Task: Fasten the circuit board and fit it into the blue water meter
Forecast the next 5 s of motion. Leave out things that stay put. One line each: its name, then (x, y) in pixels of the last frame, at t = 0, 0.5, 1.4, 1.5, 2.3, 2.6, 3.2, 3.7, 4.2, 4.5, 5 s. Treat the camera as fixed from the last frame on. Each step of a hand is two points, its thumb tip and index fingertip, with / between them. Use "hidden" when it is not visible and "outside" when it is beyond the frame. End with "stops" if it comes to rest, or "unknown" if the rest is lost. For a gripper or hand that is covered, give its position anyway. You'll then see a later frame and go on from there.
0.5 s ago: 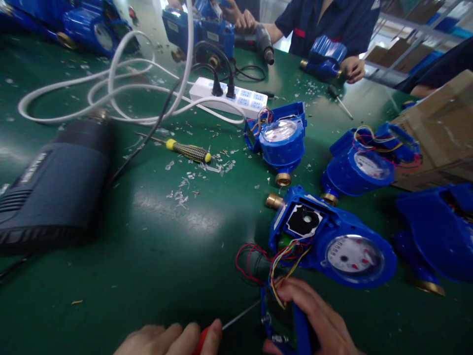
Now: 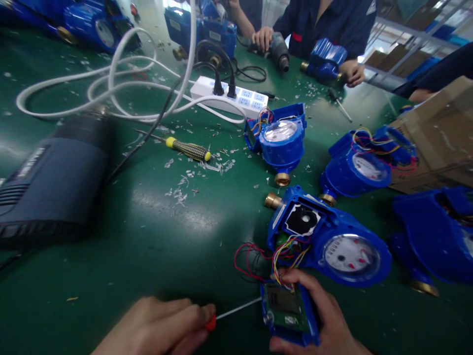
red-handled screwdriver: (209, 321) (237, 324) (245, 323) (247, 321) (238, 309) (272, 274) (242, 289) (222, 300) (224, 288) (225, 286) (230, 290)
LCD circuit board in blue housing: (288, 310) (290, 302) (291, 289) (290, 287) (289, 278) (289, 278) (288, 277) (289, 277) (291, 282) (289, 290) (293, 295)
left hand: (203, 326)/(217, 320) (217, 323)/(232, 335) (225, 332)/(235, 342) (231, 335)/(240, 346) (243, 310)/(230, 331) (271, 273)/(261, 280) unknown
right hand: (277, 346)/(286, 281) (283, 338)/(292, 266) (294, 301)/(308, 272) (295, 298)/(307, 268) (287, 284)/(300, 254) (291, 284)/(300, 254) (290, 288)/(299, 255) (290, 286)/(300, 255) (288, 292)/(300, 256) (286, 307)/(297, 260) (287, 313)/(300, 262)

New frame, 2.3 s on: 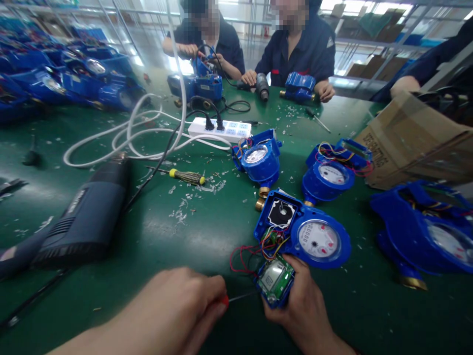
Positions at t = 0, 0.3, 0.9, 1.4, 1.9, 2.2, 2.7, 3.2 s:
red-handled screwdriver: (221, 302) (244, 268) (227, 288) (215, 303) (215, 291) (216, 289) (220, 292) (219, 296)
LCD circuit board in blue housing: (275, 280) (274, 280) (274, 279) (275, 279) (277, 284) (276, 292) (278, 295) (277, 296)
left hand: (223, 300)/(215, 321) (242, 266)/(235, 274) unknown
right hand: (274, 286)/(283, 257) (278, 286)/(282, 257) (277, 290)/(282, 257) (277, 288)/(283, 258) (276, 294)/(284, 259) (276, 309)/(281, 263) (275, 313)/(282, 264) (275, 313)/(281, 264)

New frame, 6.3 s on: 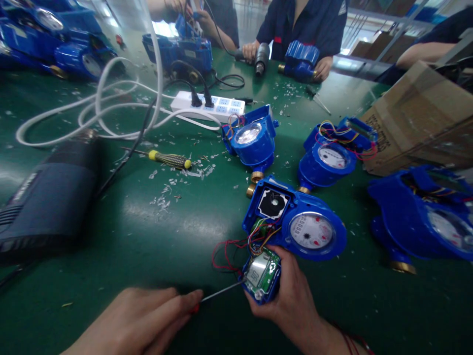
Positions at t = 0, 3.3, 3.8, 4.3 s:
red-handled screwdriver: hidden (183, 304) (193, 305) (192, 311)
right hand: (257, 284)/(269, 249) (248, 297)/(268, 255) (253, 290)/(270, 255) (256, 288)/(271, 255)

